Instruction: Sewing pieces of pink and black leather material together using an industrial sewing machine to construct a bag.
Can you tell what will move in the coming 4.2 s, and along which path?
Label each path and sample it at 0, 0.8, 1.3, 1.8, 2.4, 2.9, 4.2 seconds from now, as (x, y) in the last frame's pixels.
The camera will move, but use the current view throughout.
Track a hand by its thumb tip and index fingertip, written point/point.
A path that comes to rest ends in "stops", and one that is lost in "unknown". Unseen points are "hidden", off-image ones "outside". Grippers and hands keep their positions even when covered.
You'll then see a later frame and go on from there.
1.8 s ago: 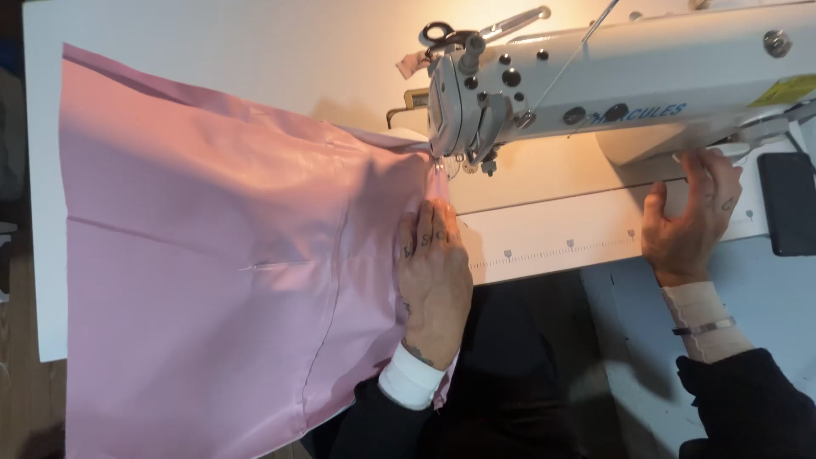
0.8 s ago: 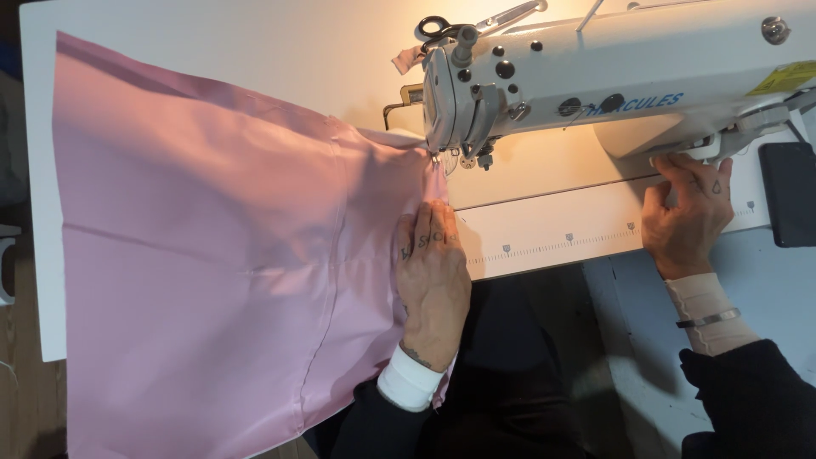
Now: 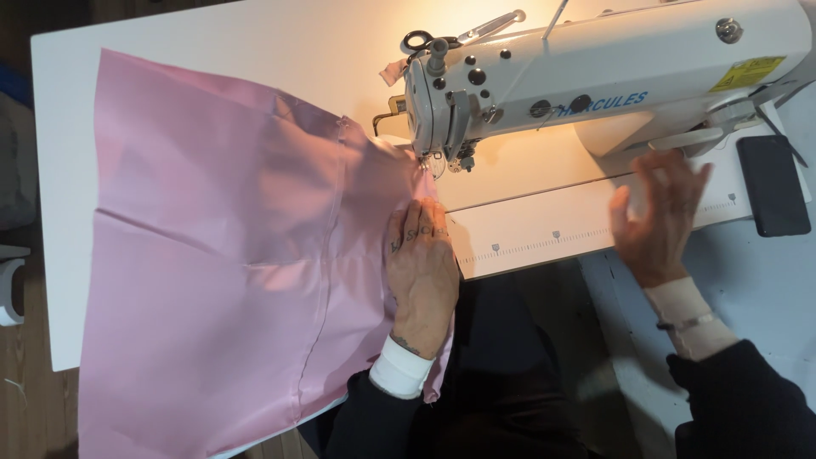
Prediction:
pink and black leather bag panels: (252, 268) (271, 261) (256, 246) (266, 273) (265, 318) (274, 351) (316, 310)
left hand: (443, 241)/(436, 205) (472, 432)/(476, 338) (379, 433)/(403, 400) outside/(391, 420) (428, 445)/(431, 437) (474, 440)/(470, 427) (481, 439)/(481, 417)
right hand: (628, 191)/(647, 158) (465, 305)/(465, 293) (439, 330)/(433, 320) (418, 337)/(452, 316) (438, 348)/(450, 337) (445, 386)/(455, 386) (490, 410)/(487, 421)

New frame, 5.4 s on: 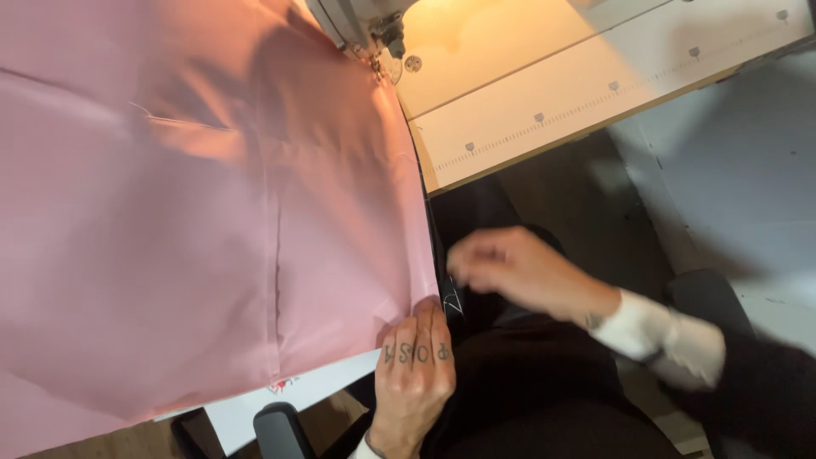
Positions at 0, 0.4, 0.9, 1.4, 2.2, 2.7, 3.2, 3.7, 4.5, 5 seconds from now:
pink and black leather bag panels: (217, 210) (212, 148) (197, 200) (190, 194) (186, 201) (186, 212) (196, 220) (206, 211) (251, 223) (250, 224)
left hand: (428, 322)/(427, 301) (439, 344)/(415, 301) (439, 345)/(429, 314) (434, 342)/(425, 321) (418, 339)/(418, 314) (411, 333)/(410, 311) (417, 331)/(418, 308) (422, 328)/(429, 309) (463, 337)/(454, 302) (449, 328)/(451, 303)
right hand: (462, 284)/(451, 286) (397, 218)/(392, 223) (462, 184)/(444, 167) (413, 153)/(394, 146) (422, 123)/(399, 125) (411, 140)/(402, 145) (411, 156)/(400, 157) (415, 166)/(407, 162) (420, 179)/(410, 172) (416, 181)/(409, 174)

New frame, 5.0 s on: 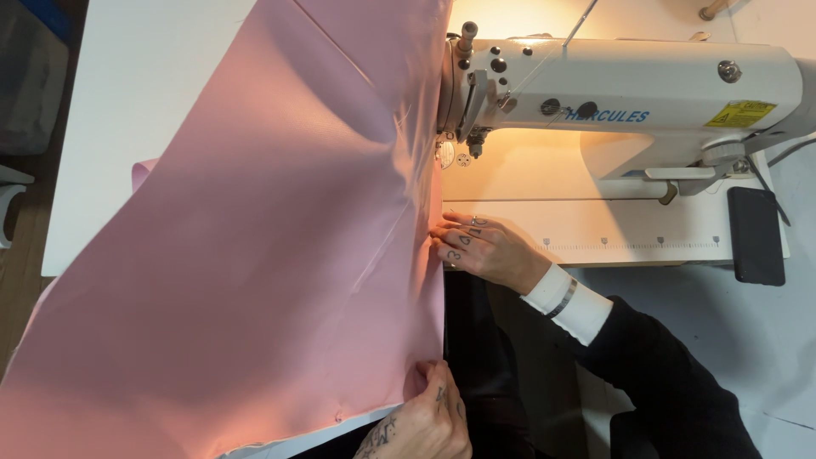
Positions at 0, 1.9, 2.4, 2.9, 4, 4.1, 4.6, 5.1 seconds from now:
pink and black leather bag panels: (281, 242) (247, 178) (323, 222) (189, 189) (221, 191) (221, 189) (223, 172) (210, 113)
right hand: (443, 254)/(439, 246) (447, 210)/(432, 203) (450, 217)/(436, 208) (455, 215)/(435, 201) (441, 199)/(429, 190) (441, 198)/(429, 190) (441, 190)/(429, 180) (446, 187)/(436, 178)

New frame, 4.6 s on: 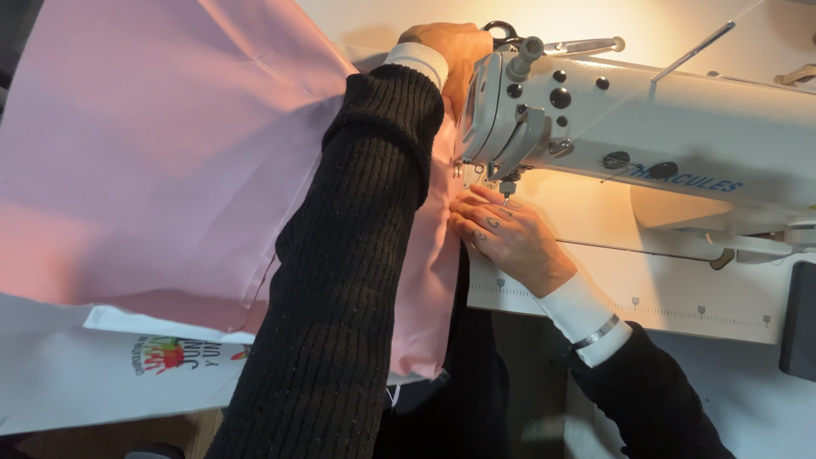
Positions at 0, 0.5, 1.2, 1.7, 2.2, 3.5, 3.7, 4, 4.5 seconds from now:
pink and black leather bag panels: (204, 172) (190, 100) (264, 174) (269, 183) (304, 182) (308, 201) (308, 175) (312, 175) (247, 182)
left hand: (453, 111)/(466, 71) (426, 78)/(424, 72) (478, 369)/(482, 335) (462, 370)/(464, 351) (453, 367)/(451, 357) (447, 395)/(452, 376) (452, 382)/(448, 366) (455, 395)/(459, 369) (457, 391)/(455, 360)
right hand: (462, 226)/(450, 213) (469, 223)/(459, 212) (477, 222)/(470, 214) (475, 219)/(471, 214) (497, 281)/(495, 261) (507, 337)/(493, 321) (501, 328)/(487, 310) (485, 338)/(466, 293) (469, 333)/(450, 309)

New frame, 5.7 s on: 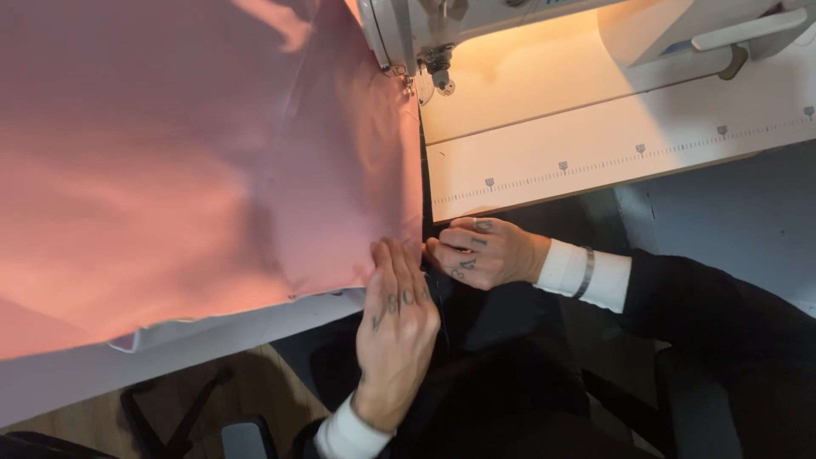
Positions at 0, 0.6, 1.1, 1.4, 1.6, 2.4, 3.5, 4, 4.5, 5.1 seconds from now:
pink and black leather bag panels: (217, 172) (199, 166) (187, 186) (197, 110) (205, 112) (194, 128) (192, 113) (193, 94) stops
left hand: (411, 281)/(401, 242) (411, 278)/(396, 248) (416, 271)/(399, 236) (410, 239)/(393, 211) (404, 234)/(389, 210) (412, 193)/(387, 167) (404, 181)/(396, 190) (387, 179)/(387, 184) (387, 176)/(382, 176) (387, 180)/(379, 174)
right hand: (439, 249)/(431, 246) (466, 185)/(433, 174) (428, 193)/(407, 184) (445, 166)/(415, 162) (462, 118)/(426, 106) (439, 120)/(410, 118) (434, 108)/(401, 100) (452, 107)/(417, 102) (442, 121)/(414, 116) (436, 124)/(404, 117)

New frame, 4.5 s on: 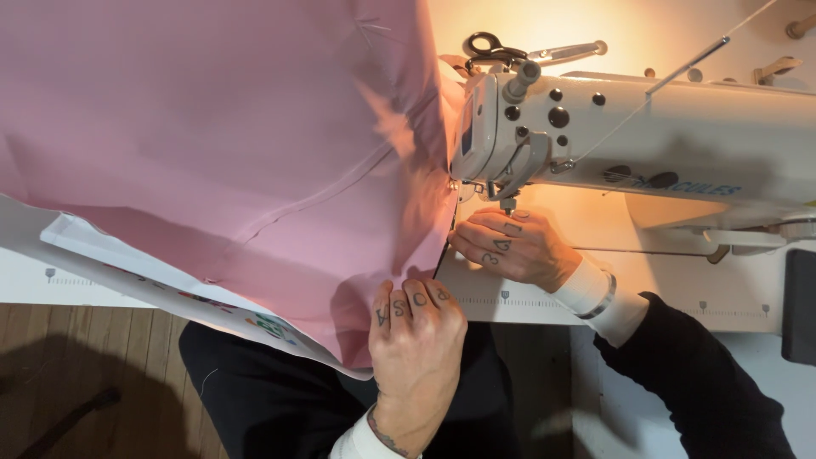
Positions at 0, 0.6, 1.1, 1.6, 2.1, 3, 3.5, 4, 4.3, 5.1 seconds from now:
pink and black leather bag panels: (249, 166) (246, 166) (247, 155) (236, 162) (235, 148) (251, 160) (244, 159) (242, 159) (252, 152) (257, 223)
left hand: (421, 292)/(415, 289) (420, 296)/(412, 287) (429, 302)/(420, 287) (451, 305)/(431, 275) (447, 319)/(429, 284) (420, 404)/(404, 395) (434, 391)/(422, 372) (457, 377)/(444, 367) (452, 380)/(438, 361) (451, 414)/(449, 383)
right hand: (475, 243)/(452, 234) (470, 246)/(444, 234) (469, 240)/(447, 229) (450, 264)/(445, 247) (454, 267)/(452, 251) (456, 264)/(452, 250) (460, 250)/(459, 239) (465, 236)/(462, 228) (480, 259)/(458, 250) (484, 309)/(473, 303)

